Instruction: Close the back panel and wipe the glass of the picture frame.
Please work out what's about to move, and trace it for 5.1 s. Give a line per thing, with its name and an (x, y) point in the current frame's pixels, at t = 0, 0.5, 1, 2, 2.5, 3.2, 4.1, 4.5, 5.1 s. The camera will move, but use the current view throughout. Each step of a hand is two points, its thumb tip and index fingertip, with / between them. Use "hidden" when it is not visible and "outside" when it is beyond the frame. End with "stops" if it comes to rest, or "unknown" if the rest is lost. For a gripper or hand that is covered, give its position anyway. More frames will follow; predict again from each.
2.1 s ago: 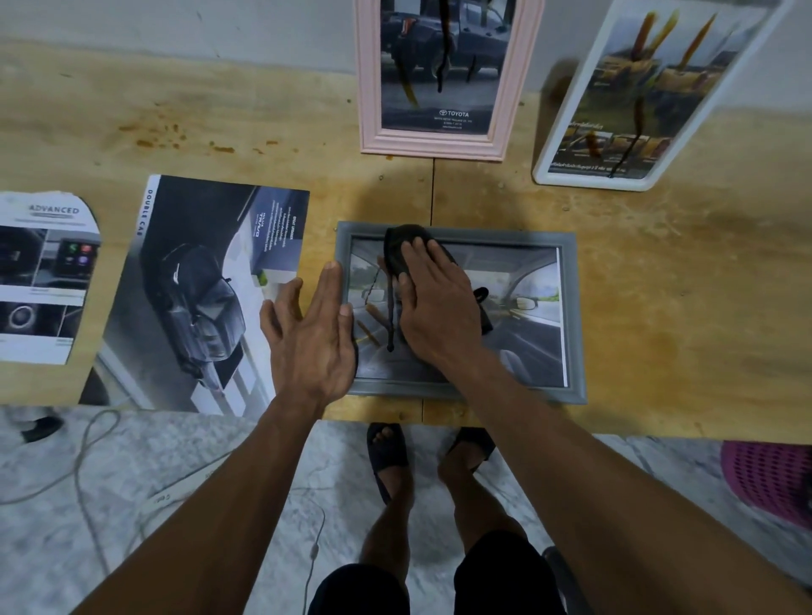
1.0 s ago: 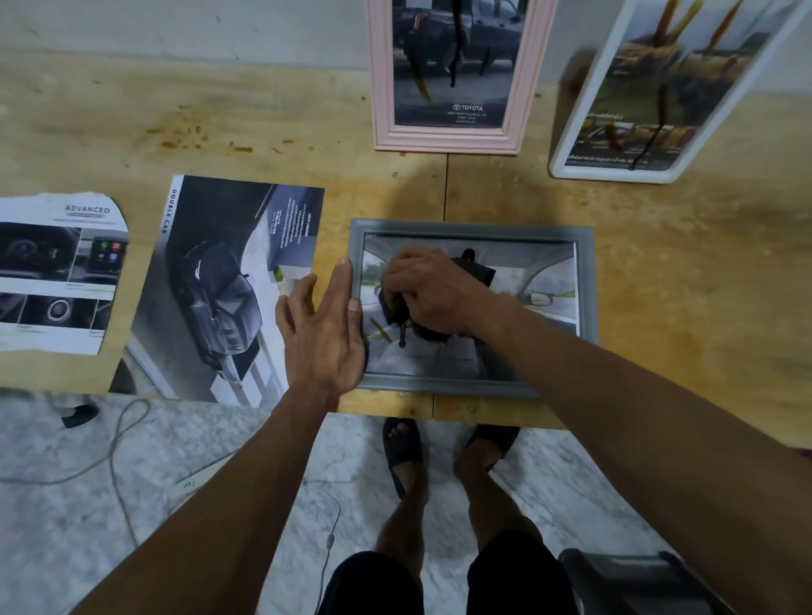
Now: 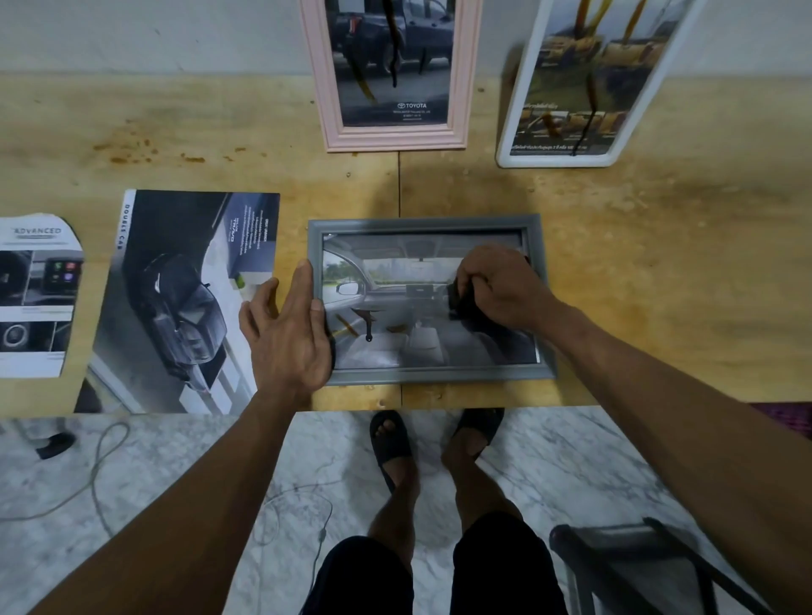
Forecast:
black cleaning cloth: (488, 311) (453, 302) (391, 293) (399, 330) (406, 326) (487, 332) (422, 284) (349, 277) (338, 330)
left hand: (313, 297)/(302, 261) (311, 299)/(302, 261) (309, 298)/(301, 261) (291, 297)/(299, 266) (303, 296)/(301, 269) (302, 297)/(301, 268) (300, 297)/(303, 268) (300, 303)/(297, 268) (298, 308)/(300, 268)
right hand: (481, 279)/(468, 292) (470, 302)/(450, 285) (401, 298)/(385, 272) (335, 332)/(334, 341) (346, 360)/(360, 362) (439, 353)/(444, 352) (433, 248)/(419, 238) (356, 277)/(353, 245) (349, 338)/(334, 327)

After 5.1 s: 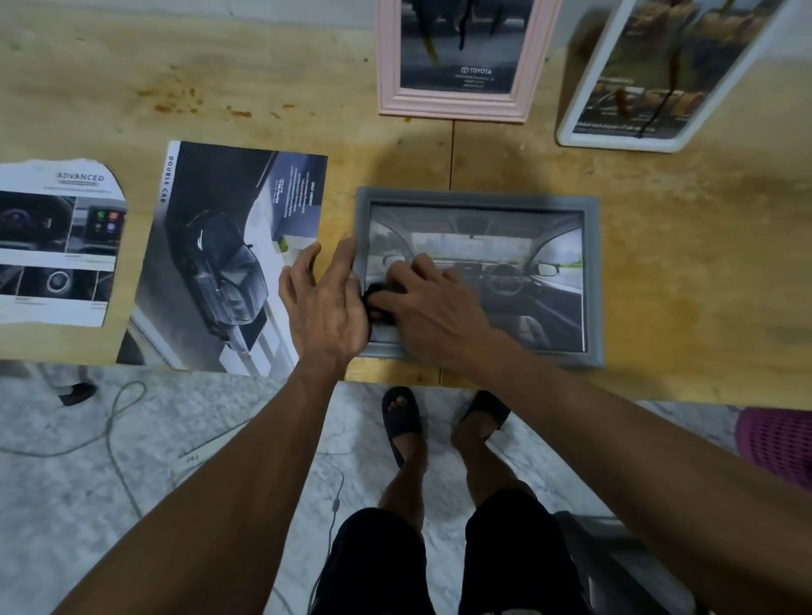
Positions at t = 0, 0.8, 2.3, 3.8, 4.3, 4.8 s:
black cleaning cloth: (383, 302) (484, 325) (652, 257) (662, 283) stops
grey rectangular picture frame: (476, 275) (476, 275) (476, 275) (465, 249) (373, 124) outside
left hand: (344, 277)/(347, 236) (361, 267)/(352, 238) (362, 269)/(352, 237) (311, 235)/(310, 221) (68, 79)/(106, 85) outside
right hand: (394, 312)/(378, 299) (504, 335)/(470, 334) (685, 261)/(677, 238) (629, 261)/(626, 234) (648, 104)/(646, 54) outside

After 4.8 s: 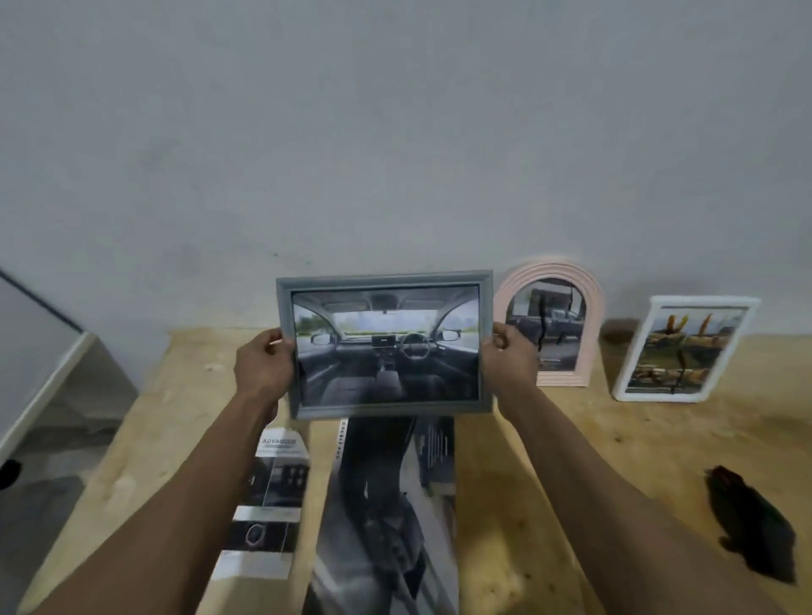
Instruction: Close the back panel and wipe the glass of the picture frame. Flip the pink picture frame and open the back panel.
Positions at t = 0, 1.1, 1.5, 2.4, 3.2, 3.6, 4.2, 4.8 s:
grey rectangular picture frame: (387, 345) (388, 325) stops
pink arched picture frame: (548, 325) (548, 325) (548, 325) (544, 321) (576, 389) (601, 491) (599, 549) (577, 543)
brown arched back panel: hidden hidden hidden hidden hidden hidden (591, 540) (570, 536)
arched truck photo with white back: (548, 326) (548, 326) (548, 326) (541, 324) (569, 388) hidden hidden hidden
left hand: (287, 340)/(289, 334) (309, 320)/(312, 311) (321, 322)/(296, 314) (502, 352)/(492, 337) (506, 420)/(511, 425) (527, 427)/(518, 453) (513, 549)/(507, 545) (500, 546)/(479, 539)
right hand: (493, 343)/(491, 326) (456, 337)/(468, 318) (455, 342)/(476, 324) (585, 363)/(596, 336) (652, 393)/(637, 368) (693, 538)/(664, 504) (696, 575)/(684, 577) (657, 564)/(657, 568)

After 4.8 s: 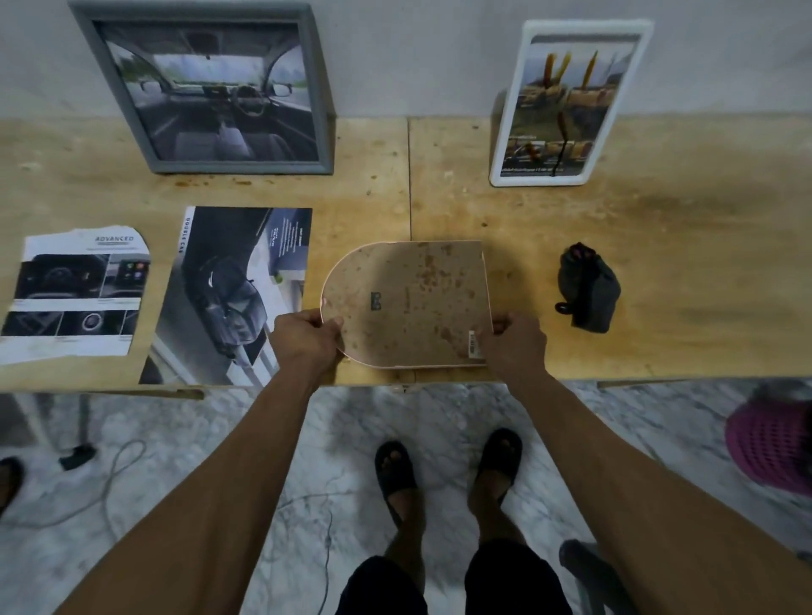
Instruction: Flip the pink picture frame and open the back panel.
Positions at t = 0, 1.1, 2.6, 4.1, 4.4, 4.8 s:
brown arched back panel: (407, 304) (411, 301) (379, 308) (411, 190) (406, 183) (405, 183)
left hand: (336, 315)/(323, 314) (363, 290)/(319, 301) (319, 301)/(310, 302) (359, 191)/(341, 191) stops
right hand: (484, 321)/(486, 326) (470, 324)/(492, 288) (479, 325)/(484, 303) (464, 202)/(469, 185) (445, 195)/(472, 179) (449, 202)/(470, 182)

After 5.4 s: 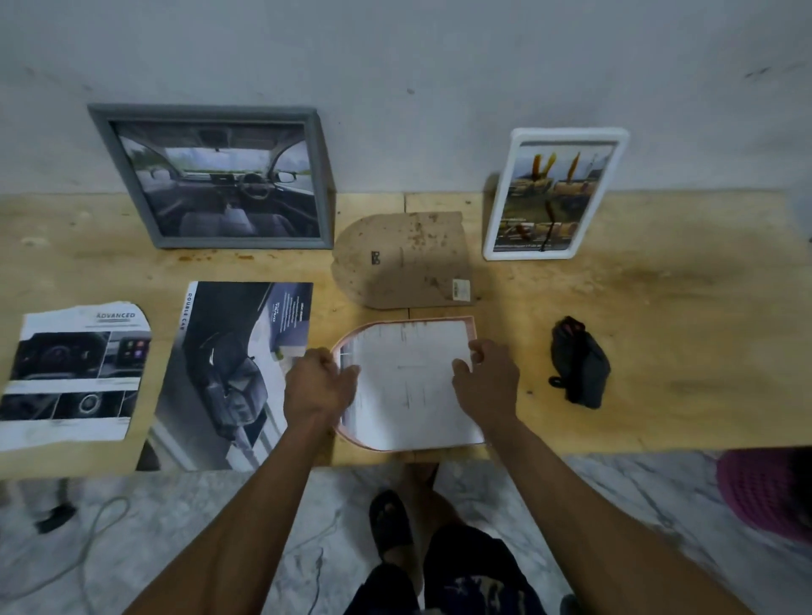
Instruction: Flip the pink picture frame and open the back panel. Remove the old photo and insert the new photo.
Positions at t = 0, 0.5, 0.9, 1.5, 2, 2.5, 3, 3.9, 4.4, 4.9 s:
arched truck photo with white back: (406, 384) (407, 390) (408, 384) (350, 379) (217, 438) (144, 386) (200, 379) (220, 383) stops
arched ADVANCED dashboard photo: (74, 374) (74, 374) (74, 374) (74, 374) (74, 374) (74, 374) (74, 374) (93, 375) (89, 375) (73, 340)
left hand: (358, 362)/(340, 373) (365, 396)/(348, 394) (357, 379)/(333, 380) (317, 399)/(286, 380) (178, 445)/(156, 406) (115, 400)/(97, 374) (157, 402)/(163, 369) (41, 393)/(15, 380) (43, 398)/(10, 380) outside
right hand: (460, 359)/(472, 344) (458, 386)/(475, 367) (464, 364)/(468, 364) (410, 359)/(420, 347) (288, 380)/(295, 371) (215, 396)/(229, 376) (255, 399)/(265, 387) (88, 393)/(111, 368) (91, 377)/(104, 359) (76, 343)/(79, 324)

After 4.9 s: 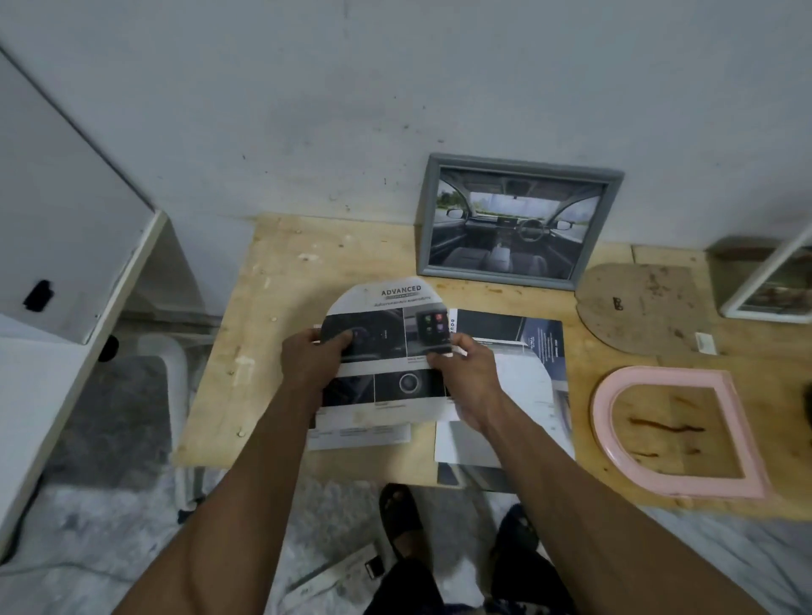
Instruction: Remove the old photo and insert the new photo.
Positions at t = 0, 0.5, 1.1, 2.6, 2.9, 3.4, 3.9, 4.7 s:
arched ADVANCED dashboard photo: (383, 354) (567, 345) (733, 464) (661, 428) (663, 428) (664, 431) (674, 434) (673, 432)
left hand: (351, 330)/(339, 335) (535, 361)/(521, 344) (701, 465)/(685, 452) (633, 425)/(597, 406) (649, 429)/(602, 403) (648, 428)/(602, 403) (656, 393)/(603, 380) (615, 328)/(581, 308)
right hand: (429, 360)/(430, 343) (611, 389)/(620, 365) outside (729, 429)/(746, 413) (724, 437)/(733, 401) (720, 451)/(729, 419) (729, 406)/(739, 394) (715, 331)/(724, 319)

